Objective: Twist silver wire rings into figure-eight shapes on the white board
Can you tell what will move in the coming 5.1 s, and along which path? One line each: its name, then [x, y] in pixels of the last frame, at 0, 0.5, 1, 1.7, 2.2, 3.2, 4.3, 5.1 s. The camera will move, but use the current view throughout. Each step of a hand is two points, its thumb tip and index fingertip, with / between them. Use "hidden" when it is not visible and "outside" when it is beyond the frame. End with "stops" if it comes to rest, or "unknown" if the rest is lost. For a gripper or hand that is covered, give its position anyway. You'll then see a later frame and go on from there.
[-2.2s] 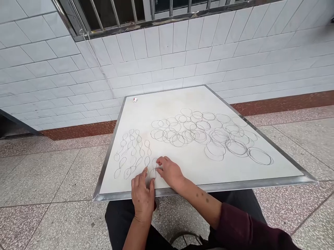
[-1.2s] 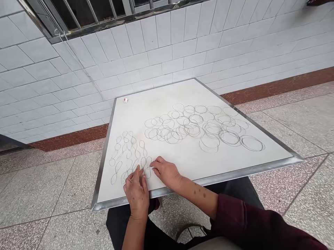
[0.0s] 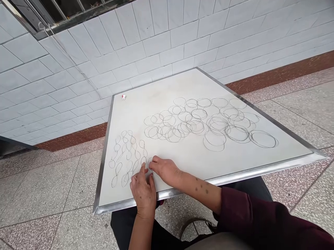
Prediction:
silver wire ring twisted into a figure-eight: [148, 170] [148, 171] [153, 182] [162, 198] stops
left hand: [150, 175]/[144, 164] [148, 175]/[142, 163] [154, 182]/[146, 169] [162, 198]/[151, 181] [163, 199]/[154, 182] [163, 194]/[155, 181] [166, 197]/[155, 180] [168, 198]/[158, 182]
right hand: [157, 170]/[153, 172] [158, 170]/[152, 174] [163, 180]/[157, 186] [165, 193]/[166, 194] [165, 192]/[167, 194] [164, 192]/[166, 194] [163, 193]/[166, 195] [163, 197]/[167, 194]

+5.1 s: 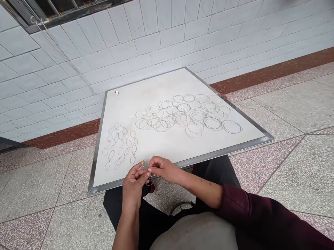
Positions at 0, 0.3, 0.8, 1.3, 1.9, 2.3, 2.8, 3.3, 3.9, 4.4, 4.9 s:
silver wire ring twisted into a figure-eight: [148, 172] [148, 172] [147, 174] [146, 174] [145, 174] [146, 172] [147, 175] [149, 176] [142, 160] [141, 156] [141, 156]
left hand: [151, 171]/[145, 162] [151, 172]/[145, 163] [146, 170]/[140, 162] [145, 169]/[139, 163] [145, 170]/[139, 164] [146, 168]/[139, 162] [146, 171]/[139, 163] [150, 174]/[143, 165] [141, 162]/[134, 157] [139, 167]/[137, 160] [136, 167]/[134, 159]
right hand: [148, 171]/[151, 170] [147, 170]/[151, 169] [147, 176]/[149, 174] [147, 175]/[147, 175] [150, 173]/[149, 176] [151, 173]/[149, 178] [149, 175]/[151, 176] [148, 172]/[149, 173] [143, 155]/[143, 155] [140, 150]/[143, 147] [142, 155]/[141, 149]

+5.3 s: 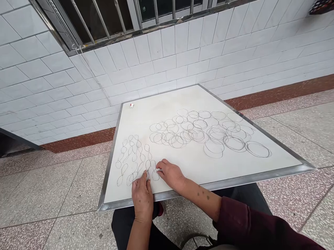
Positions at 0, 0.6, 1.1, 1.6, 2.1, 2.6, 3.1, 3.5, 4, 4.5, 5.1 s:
silver wire ring twisted into a figure-eight: [156, 172] [153, 171] [154, 170] [152, 169] [154, 178] [159, 190] [161, 196] [165, 199] [168, 196] stops
left hand: [148, 181]/[147, 171] [146, 180]/[144, 172] [146, 185]/[144, 175] [145, 186]/[139, 177] [146, 187]/[140, 179] [158, 191]/[153, 183] [161, 197]/[155, 186] [163, 195]/[155, 186] [167, 195]/[157, 185] stops
right hand: [159, 172]/[157, 169] [157, 172]/[155, 169] [157, 168]/[153, 168] [155, 166]/[156, 168] [158, 171]/[156, 175] [164, 191]/[159, 195] [166, 198]/[159, 198] [168, 195]/[169, 189] [170, 193]/[169, 193] [172, 197]/[165, 194] [169, 198]/[170, 195]

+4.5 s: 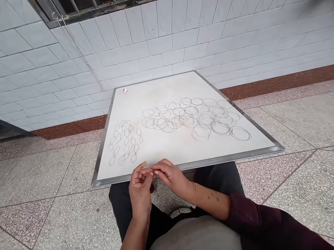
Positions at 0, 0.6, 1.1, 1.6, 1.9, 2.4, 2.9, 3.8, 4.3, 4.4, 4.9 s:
left hand: [151, 171]/[144, 164] [151, 172]/[145, 165] [154, 172]/[148, 165] [155, 174]/[150, 168] [153, 172]/[149, 166] [150, 172]/[145, 165] [151, 170]/[145, 166] [157, 173]/[150, 163] stops
right hand: [157, 172]/[151, 170] [154, 172]/[156, 170] [155, 175]/[157, 171] [155, 177]/[157, 172] [155, 177]/[155, 173] [153, 179]/[153, 177] [154, 177]/[153, 176] [156, 175]/[155, 175] [157, 172]/[157, 173] stops

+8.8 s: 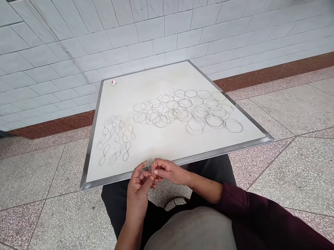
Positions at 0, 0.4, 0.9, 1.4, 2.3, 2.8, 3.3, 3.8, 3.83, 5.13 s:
silver wire ring twisted into a figure-eight: [151, 172] [152, 171] [152, 171] [153, 172] [153, 172] [144, 167] [140, 163] [136, 159] [136, 159] [134, 152]
left hand: [153, 174]/[148, 163] [154, 174]/[148, 162] [156, 174]/[147, 162] [158, 175]/[151, 164] [157, 176]/[151, 163] [144, 168]/[137, 159] [140, 165]/[133, 158] [134, 163]/[130, 159] [134, 163]/[130, 158] [153, 191]/[157, 183]
right hand: [153, 172]/[153, 174] [153, 172]/[153, 173] [153, 173]/[152, 174] [154, 174]/[154, 175] [153, 172]/[154, 173] [140, 166]/[144, 165] [137, 159]/[139, 158] [137, 154]/[139, 154] [137, 153]/[139, 154] [162, 176]/[165, 177]

